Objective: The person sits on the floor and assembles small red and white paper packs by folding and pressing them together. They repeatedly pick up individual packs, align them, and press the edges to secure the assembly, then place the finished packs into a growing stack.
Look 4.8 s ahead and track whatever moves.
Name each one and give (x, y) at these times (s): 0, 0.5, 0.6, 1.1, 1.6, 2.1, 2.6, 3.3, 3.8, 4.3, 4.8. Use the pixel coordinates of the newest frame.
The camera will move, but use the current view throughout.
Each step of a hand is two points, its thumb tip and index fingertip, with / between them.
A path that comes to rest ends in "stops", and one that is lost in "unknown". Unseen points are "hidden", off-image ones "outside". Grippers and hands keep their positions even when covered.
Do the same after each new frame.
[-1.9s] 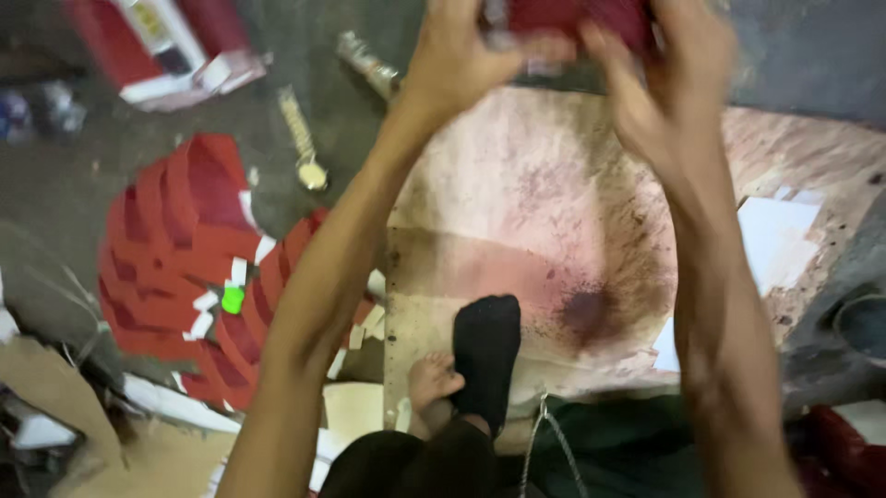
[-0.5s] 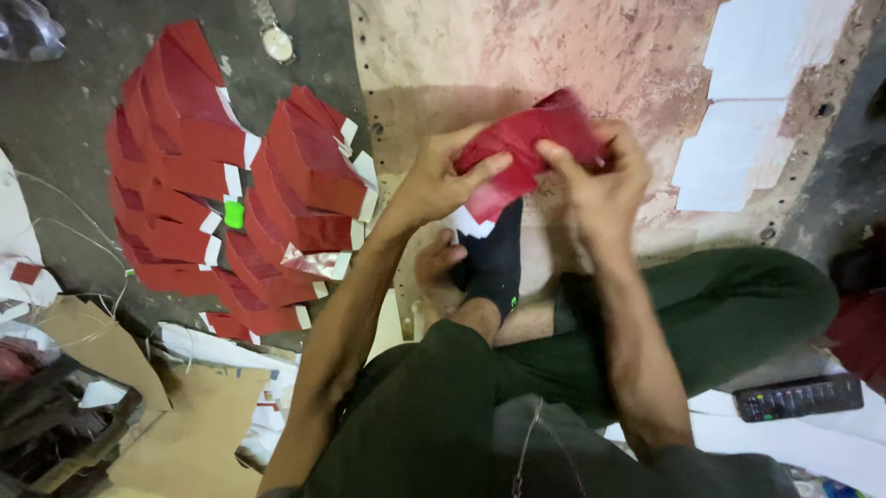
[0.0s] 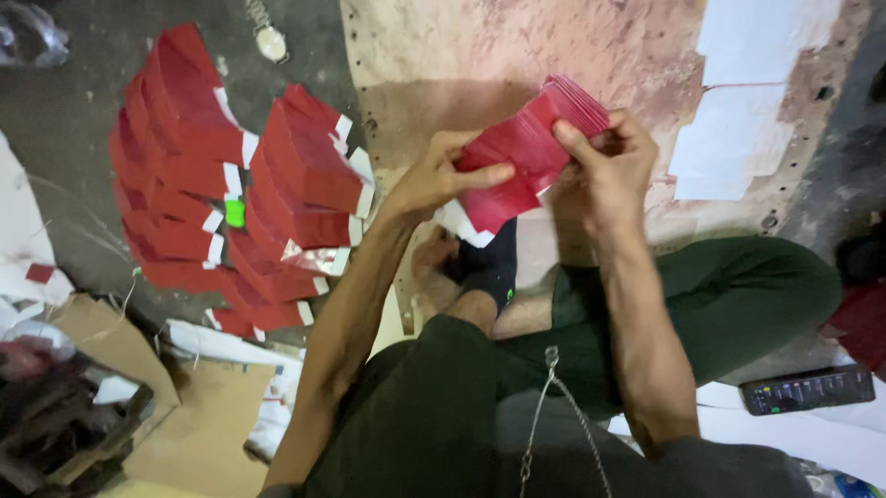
stack of folded red paper packs: (526, 155) (509, 166) (518, 157) (528, 108) (509, 119) (526, 112) (526, 87) (515, 124) (510, 120) (525, 131) (509, 138)
left hand: (506, 171)/(520, 143) (508, 174)/(518, 147) (507, 175)/(516, 145) (514, 149)/(526, 79) (530, 159)/(486, 73) (506, 119)/(498, 77) (523, 116)/(503, 80) (507, 160)/(500, 107) (488, 88)/(489, 91) (514, 145)/(468, 72) (478, 116)/(479, 91)
right hand: (555, 129)/(583, 140) (562, 143)/(574, 148) (578, 138)/(585, 141) (469, 223)/(532, 125) (541, 149)/(562, 75) (529, 148)/(586, 73) (538, 109)/(588, 44) (516, 171)/(582, 97) (497, 169)/(521, 111) (589, 129)/(586, 103) (514, 162)/(578, 97)

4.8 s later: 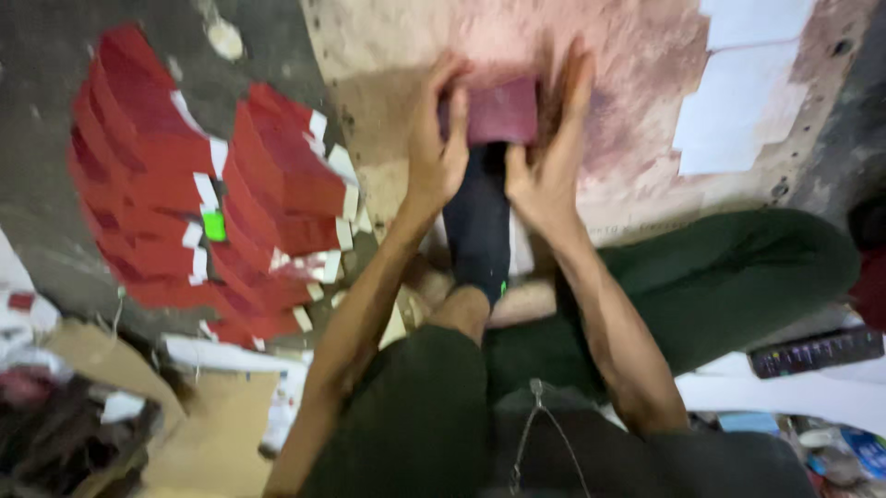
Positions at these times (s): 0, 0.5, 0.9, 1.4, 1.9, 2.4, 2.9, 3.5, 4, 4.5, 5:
stack of folded red paper packs: (498, 111) (528, 123) (663, 242) outside outside outside outside outside outside outside outside
long white paper strip: hidden hidden outside outside outside outside outside outside (807, 422) (804, 412) (850, 451)
left hand: (463, 87)/(461, 58) (503, 122)/(513, 92) (618, 250)/(661, 258) (628, 232)/(669, 210) (592, 212)/(605, 193) (590, 212)/(604, 192) (566, 226)/(563, 170) outside outside outside outside
right hand: (507, 136)/(573, 59) (549, 139)/(570, 78) (685, 243)/(663, 178) outside outside outside outside outside (788, 402)/(808, 430) (788, 420)/(801, 435) outside

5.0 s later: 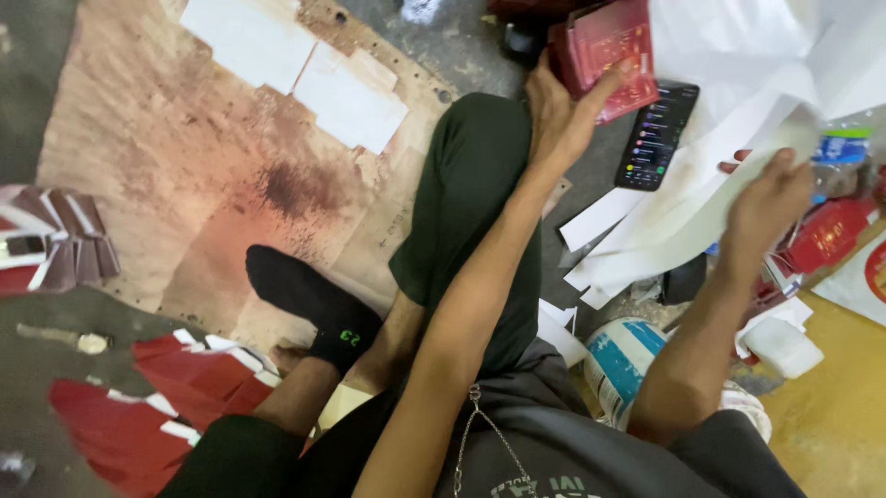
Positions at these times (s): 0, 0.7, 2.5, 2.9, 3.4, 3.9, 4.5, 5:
stack of folded red paper packs: (606, 58) (637, 60) (116, 374) (154, 411) (217, 364) (176, 342) (226, 271) (108, 310)
long white paper strip: (741, 173) (659, 169) hidden outside outside outside stops
left hand: (632, 72)/(547, 47) (646, 84)/(561, 64) (8, 406)/(124, 318) (135, 440)/(153, 405) (209, 404)/(221, 367) (161, 371)/(174, 334) (178, 325)/(147, 276) (68, 328)/(94, 272)
right hand: (797, 150)/(827, 142) (658, 78)/(653, 55) unknown

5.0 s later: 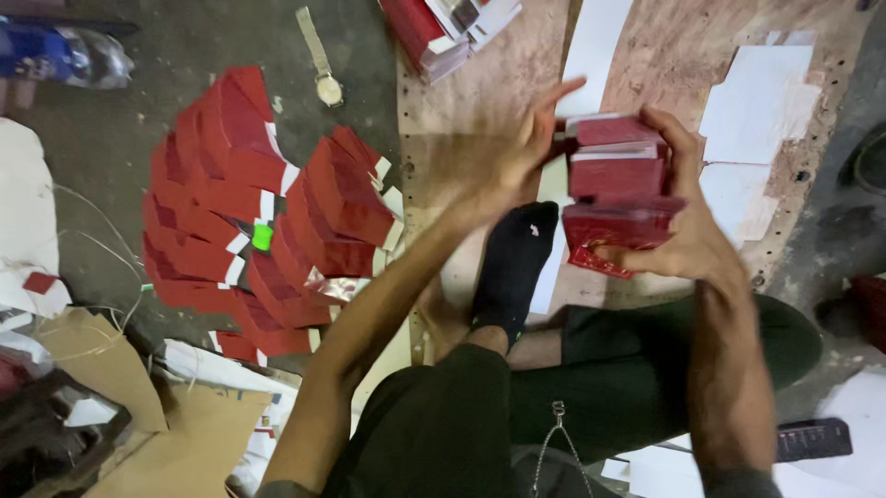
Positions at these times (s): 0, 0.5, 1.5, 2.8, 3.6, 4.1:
stack of folded red paper packs: (617, 194) (590, 143) (588, 161) (600, 158) (580, 135) (594, 153)
left hand: (541, 129)/(574, 106) (570, 116)/(577, 83) (544, 125)/(545, 91) (593, 97)/(595, 77) (583, 106)/(586, 84) (588, 120)/(590, 95)
right hand: (601, 260)/(644, 124) (547, 221)/(582, 115) (572, 238)/(660, 196) (535, 206)/(598, 137) (562, 190)/(652, 125) (629, 173)/(667, 118)

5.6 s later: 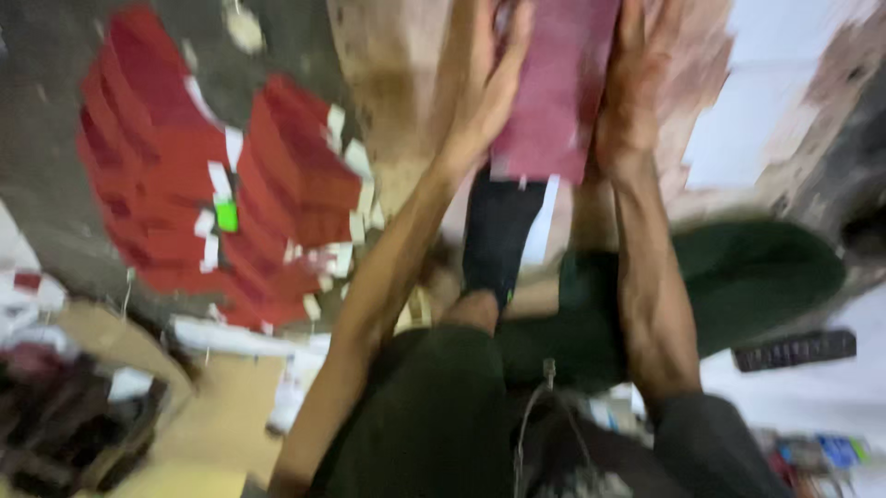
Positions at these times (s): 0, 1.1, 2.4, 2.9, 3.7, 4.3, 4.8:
stack of folded red paper packs: (551, 86) (550, 114) (561, 107) (556, 114) (551, 111) (546, 123) (554, 115)
left hand: (523, 35)/(524, 9) (516, 107)/(499, 49) (529, 53)/(524, 20) (531, 58)/(517, 22) (511, 86)/(512, 39) (526, 55)/(524, 39) (506, 97)/(501, 47)
right hand: (646, 83)/(672, 7) (655, 136)/(647, 56) (530, 221)/(593, 132) (633, 112)/(670, 22) (630, 120)/(633, 35) (545, 138)/(592, 52) (650, 129)/(634, 45)

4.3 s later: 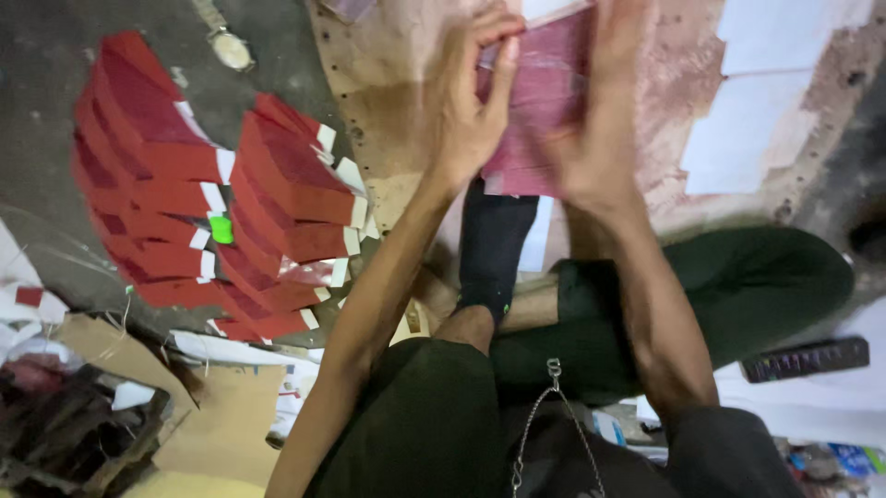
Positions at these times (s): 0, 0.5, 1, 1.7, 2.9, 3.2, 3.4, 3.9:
stack of folded red paper packs: (537, 104) (547, 95) (546, 96) (529, 79) outside outside outside outside
left hand: (514, 27)/(512, 6) (492, 75)/(486, 16) (483, 76)/(481, 18) (520, 190)/(470, 31) (523, 23)/outside outside outside outside
right hand: (537, 122)/(589, 19) (653, 112)/(638, 12) (650, 114)/(634, 20) (548, 202)/(566, 51) (621, 31)/outside outside outside outside

